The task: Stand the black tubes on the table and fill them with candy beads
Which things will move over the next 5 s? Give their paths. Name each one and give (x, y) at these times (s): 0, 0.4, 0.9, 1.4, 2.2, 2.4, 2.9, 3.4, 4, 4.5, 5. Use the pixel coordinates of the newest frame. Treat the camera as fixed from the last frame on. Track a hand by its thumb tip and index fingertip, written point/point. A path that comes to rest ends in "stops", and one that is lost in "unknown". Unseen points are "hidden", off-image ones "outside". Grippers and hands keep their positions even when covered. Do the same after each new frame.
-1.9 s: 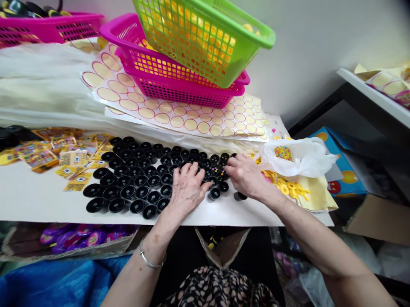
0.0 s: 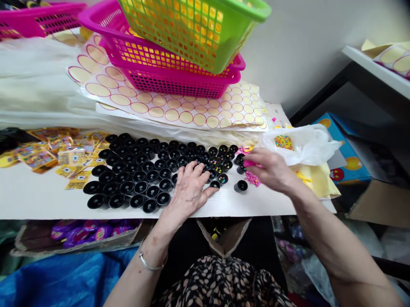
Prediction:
small pink scoop: (249, 163) (265, 154) (282, 144) (277, 141) (232, 173) (223, 182) hidden hidden (281, 139) (282, 141) (283, 143)
left hand: (215, 189)/(210, 178) (209, 192)/(210, 178) (210, 191)/(207, 179) (209, 187)/(206, 177) (209, 189)/(208, 179) (209, 189)/(208, 180) (207, 189)/(207, 178) (207, 186)/(205, 176) (208, 188)/(208, 177) (207, 189)/(207, 178) (204, 183)/(204, 172)
right hand: (248, 167)/(245, 168) (278, 152)/(277, 149) (279, 147)/(282, 141) (278, 146)/(276, 145) (233, 178)/(231, 173) (225, 183)/(219, 186) (220, 185)/(218, 188) (285, 141)/(283, 140) (277, 144)/(280, 138) (219, 175)/(218, 178) (281, 146)/(279, 143)

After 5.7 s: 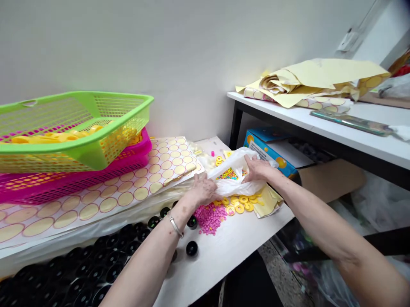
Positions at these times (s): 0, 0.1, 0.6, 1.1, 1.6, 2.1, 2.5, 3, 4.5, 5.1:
white plastic bag of candy beads: (236, 173) (238, 173) (240, 174) (237, 176) (242, 176) (250, 176) (247, 181) (247, 182) (240, 188) (240, 188)
left hand: (224, 196)/(215, 193) (223, 192)/(215, 191) (217, 191)/(219, 188) (214, 191)/(220, 180) (220, 193)/(222, 191) (232, 190)/(233, 190) (230, 195)/(225, 180) (230, 194)/(225, 183) outside outside
right hand: (244, 184)/(246, 157) (245, 181)/(247, 162) (233, 161)/(232, 163) (232, 158)/(233, 158) (238, 186)/(246, 187) (241, 191)/(243, 189) (240, 194)/(241, 170) (244, 176)/(246, 170) outside outside

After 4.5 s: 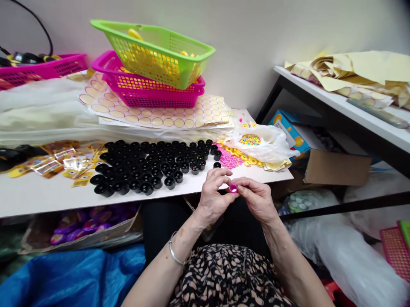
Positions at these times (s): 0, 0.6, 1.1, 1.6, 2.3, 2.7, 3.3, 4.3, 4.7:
small pink scoop: (233, 188) (230, 184) (258, 137) (252, 136) (250, 138) (226, 138) (185, 164) (244, 139) (248, 136)
left hand: (239, 190)/(234, 187) (229, 186)/(233, 179) (208, 178)/(210, 176) (204, 182)/(209, 179) (199, 186)/(203, 182) (197, 186)/(200, 182) (191, 186)/(195, 182) stops
right hand: (238, 187)/(234, 185) (229, 190)/(229, 182) (257, 139)/(255, 138) (249, 139)/(250, 138) (248, 140)/(249, 139) (226, 142)/(226, 139) (187, 164)/(189, 167) (244, 143)/(245, 141) (246, 139)/(248, 137)

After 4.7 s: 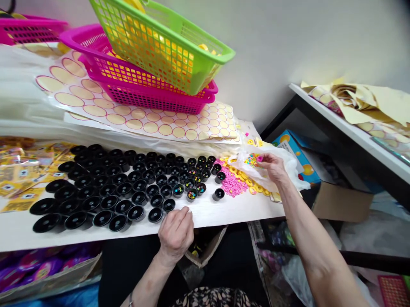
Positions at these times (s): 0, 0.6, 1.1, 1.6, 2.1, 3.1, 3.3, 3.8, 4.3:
small pink scoop: (260, 159) (257, 158) (204, 179) (233, 167) (252, 158) (232, 160) (198, 170) (184, 174) (264, 164)
right hand: (258, 162)/(260, 159) (255, 160)/(257, 158) (204, 185)/(203, 180) (199, 183)/(197, 187) (252, 160)/(249, 159) (230, 165)/(231, 158) (200, 174)/(197, 173) (191, 176)/(191, 179) (265, 168)/(263, 166)

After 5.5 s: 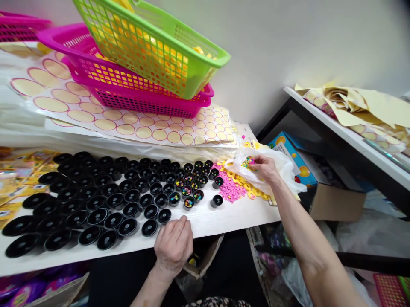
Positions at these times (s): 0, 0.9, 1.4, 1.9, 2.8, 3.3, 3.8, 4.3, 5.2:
small pink scoop: (252, 162) (184, 173) (223, 161) (249, 165) (180, 166) (197, 159) (250, 166) (244, 163) (168, 189)
left hand: (187, 226)/(191, 223) (186, 232)/(190, 226) (186, 232)/(190, 226) (185, 229)/(190, 225) (186, 233)/(190, 227) (185, 232)/(190, 226) (187, 228)/(191, 224) (188, 230)/(192, 225) (186, 235)/(190, 227)
right hand: (249, 165)/(251, 162) (192, 175)/(188, 177) (223, 163)/(218, 159) (248, 170)/(248, 169) (186, 168)/(182, 169) (198, 164)/(194, 162) (253, 168)/(252, 168) (242, 169)/(243, 164) (175, 192)/(175, 194)

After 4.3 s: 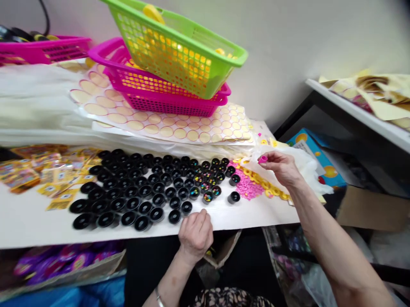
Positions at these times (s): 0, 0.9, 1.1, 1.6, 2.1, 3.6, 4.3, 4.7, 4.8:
small pink scoop: (263, 159) (190, 182) (206, 177) (242, 167) (272, 159) (195, 176) (267, 157) (265, 161) (264, 160)
right hand: (260, 165)/(262, 160) (196, 185)/(195, 186) (196, 184)/(195, 186) (275, 165)/(272, 164) (269, 162)/(272, 160) (197, 177)/(194, 180) (266, 161)/(264, 158) (264, 164)/(263, 162) (263, 163)/(264, 161)

